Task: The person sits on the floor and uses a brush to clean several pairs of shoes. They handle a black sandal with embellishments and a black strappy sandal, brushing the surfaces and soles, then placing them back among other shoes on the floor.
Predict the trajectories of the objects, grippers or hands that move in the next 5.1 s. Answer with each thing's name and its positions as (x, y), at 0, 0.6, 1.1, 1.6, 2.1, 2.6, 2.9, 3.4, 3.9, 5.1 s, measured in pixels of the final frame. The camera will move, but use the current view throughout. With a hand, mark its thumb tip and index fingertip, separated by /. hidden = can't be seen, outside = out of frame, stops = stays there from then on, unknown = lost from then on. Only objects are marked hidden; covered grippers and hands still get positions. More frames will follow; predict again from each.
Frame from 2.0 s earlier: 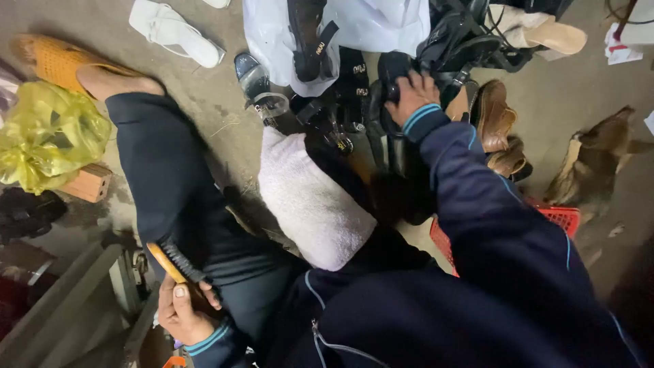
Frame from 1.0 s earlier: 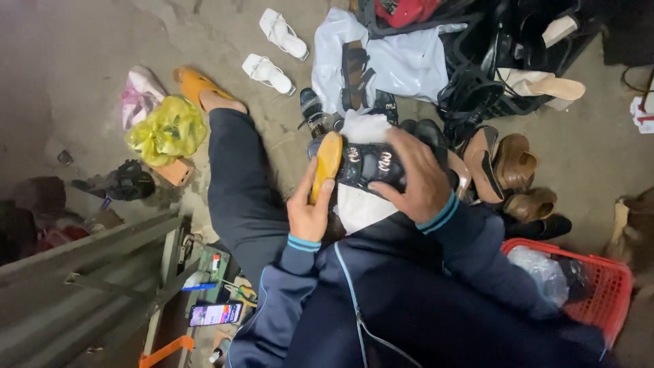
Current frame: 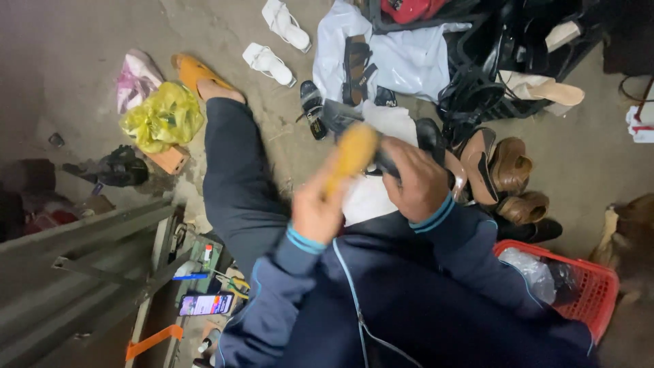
wooden shoe brush: (350, 156) (341, 151) (324, 138) (367, 164) (359, 150) (364, 158) (362, 167) (367, 170) (359, 166) (387, 207)
black embellished two-strap sandal: (370, 141) (366, 148) (380, 154) (380, 153) (389, 149) (402, 159) (402, 156) (410, 162) (410, 163) (374, 147)
left hand: (347, 179)/(337, 154) (342, 174)/(331, 153) (326, 154)/(315, 138) (363, 189)/(356, 176) (358, 175)/(345, 149) (363, 182)/(352, 156) (361, 189)/(354, 164) (360, 191)/(361, 165) (348, 190)/(344, 172) (376, 230)/(370, 205)
right hand: (385, 161)/(383, 140) (390, 167)/(383, 139) (412, 180)/(412, 153) (410, 175)/(413, 145) (420, 178)/(423, 148) (430, 177)/(435, 144) (430, 174)/(439, 136) (459, 139)/(447, 130) (449, 152)/(440, 136) (416, 176)/(411, 188)

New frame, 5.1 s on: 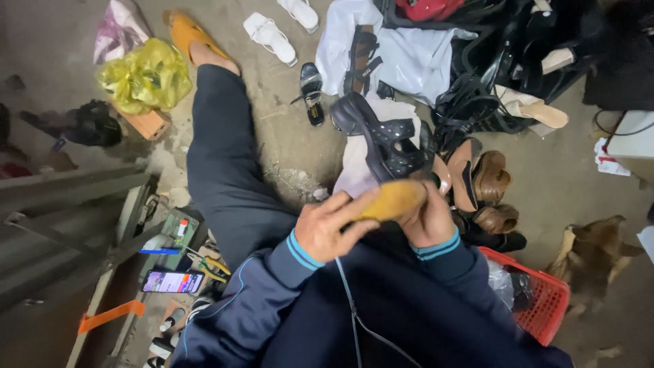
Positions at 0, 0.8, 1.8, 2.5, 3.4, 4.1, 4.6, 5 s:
wooden shoe brush: (390, 201) (336, 152) (372, 189) (377, 191) (388, 230) (321, 151) (338, 133) (381, 161)
black embellished two-strap sandal: (380, 141) (410, 176) (411, 186) (422, 176) (408, 211) (385, 169) (376, 171) (395, 139)
left hand: (376, 223)/(374, 198) (328, 174)/(323, 148) (368, 204)/(370, 175) (365, 207)/(374, 179) (364, 237)/(384, 218) (320, 177)/(309, 146) (332, 159)/(325, 131) (367, 188)/(365, 159)
right hand: (418, 176)/(411, 187) (446, 201)/(437, 195) (437, 212)/(436, 157) (433, 191)/(442, 142) (447, 219)/(418, 172) (407, 223)/(398, 165) (395, 220)/(388, 169) (413, 180)/(407, 149)

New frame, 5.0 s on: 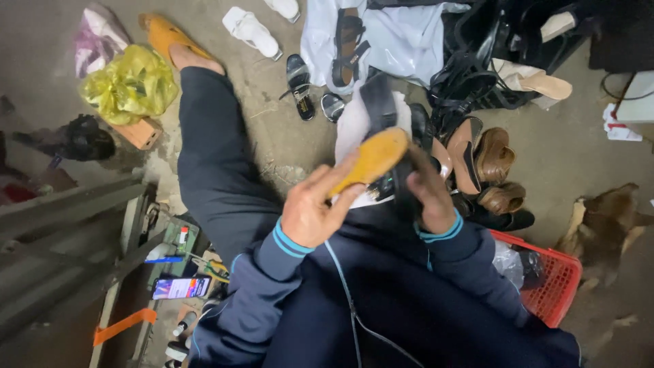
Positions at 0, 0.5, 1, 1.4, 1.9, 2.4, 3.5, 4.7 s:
wooden shoe brush: (373, 160) (404, 187) (419, 200) (409, 202) (399, 198) (409, 205) (392, 199) (388, 199)
black embellished two-strap sandal: (388, 133) (417, 126) (430, 132) (439, 128) (436, 128) (420, 137) (432, 134) (428, 135)
left hand: (360, 189)/(356, 160) (387, 216)/(388, 181) (398, 225)/(404, 190) (390, 225)/(395, 192) (381, 222)/(382, 188) (391, 229)/(393, 193) (379, 222)/(378, 188) (377, 220)/(377, 185)
right hand: (410, 176)/(401, 142) (443, 147)/(430, 121) (469, 148)/(453, 131) (480, 143)/(456, 126) (477, 139)/(437, 109) (452, 148)/(420, 127) (467, 140)/(436, 118) (461, 142)/(432, 125)

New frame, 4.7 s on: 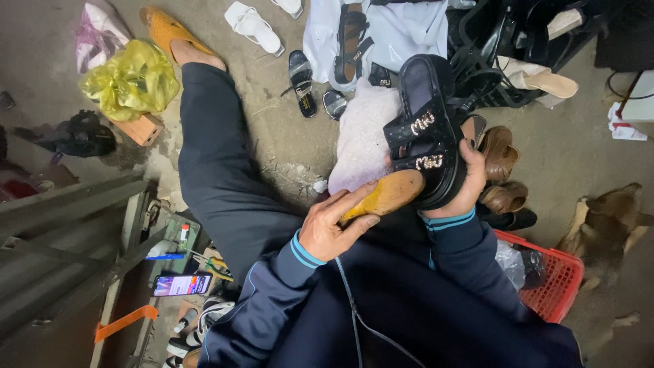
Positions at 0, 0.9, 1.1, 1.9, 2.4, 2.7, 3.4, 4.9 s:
wooden shoe brush: (386, 195) (381, 196) (369, 194) (339, 165) (334, 160) (335, 153) (356, 145) (345, 135)
black embellished two-strap sandal: (427, 131) (436, 127) (437, 126) (404, 150) (397, 174) (399, 181) (394, 179) (399, 157)
left hand: (375, 217)/(375, 181) (371, 216)/(369, 181) (361, 216)/(357, 183) (334, 189)/(324, 154) (331, 183)/(317, 152) (333, 178)/(322, 147) (350, 169)/(343, 147) (332, 158)/(332, 136)
right hand: (461, 137)/(431, 120) (473, 135)/(442, 112) (471, 131)/(440, 108) (435, 152)/(400, 125) (435, 171)/(411, 162) (431, 169)/(400, 168) (410, 195)/(395, 151) (436, 146)/(384, 135)

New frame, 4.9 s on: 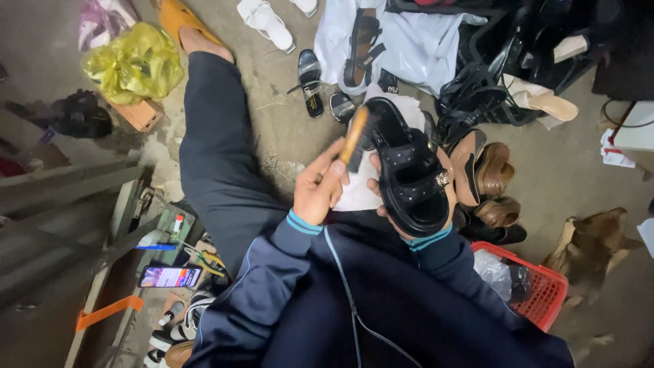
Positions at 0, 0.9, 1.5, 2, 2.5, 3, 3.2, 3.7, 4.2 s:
wooden shoe brush: (354, 141) (357, 164) (384, 186) (329, 166) (375, 191) (394, 209) (405, 196) (399, 192) (388, 173)
black embellished two-strap sandal: (407, 168) (424, 118) (426, 105) (390, 165) (412, 166) (448, 181) (436, 182) (441, 175) (414, 165)
left hand: (340, 163)/(340, 141) (342, 189)/(340, 166) (373, 213)/(365, 182) (323, 194)/(312, 160) (371, 212)/(369, 178) (377, 237)/(373, 198) (376, 230)/(383, 200) (372, 228)/(378, 199) (365, 217)/(371, 188)
right hand: (444, 159)/(394, 144) (453, 122)/(447, 107) (394, 173)/(443, 136) (437, 141)/(404, 131) (460, 188)/(436, 164) (532, 176)/(479, 120) (510, 169)/(463, 129) (511, 165)/(464, 121) (485, 146)/(449, 110)

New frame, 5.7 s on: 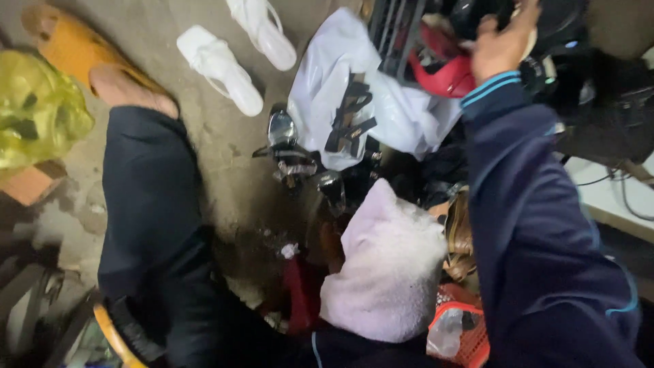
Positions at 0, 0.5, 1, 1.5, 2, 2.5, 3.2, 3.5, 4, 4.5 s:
wooden shoe brush: hidden (117, 337) (121, 343) (142, 350) (147, 351) outside (382, 357) (382, 347) (426, 356) (438, 365)
black embellished two-strap sandal: (373, 164) (373, 164) (373, 164) (379, 173) (422, 212) outside outside outside outside outside
right hand: (493, 20)/outside (461, 121)/(479, 97) (353, 200)/(369, 193) (359, 165)/(352, 172) (411, 208)/(404, 196) (510, 344)/(506, 333) outside/(465, 346) outside outside outside/(497, 365)

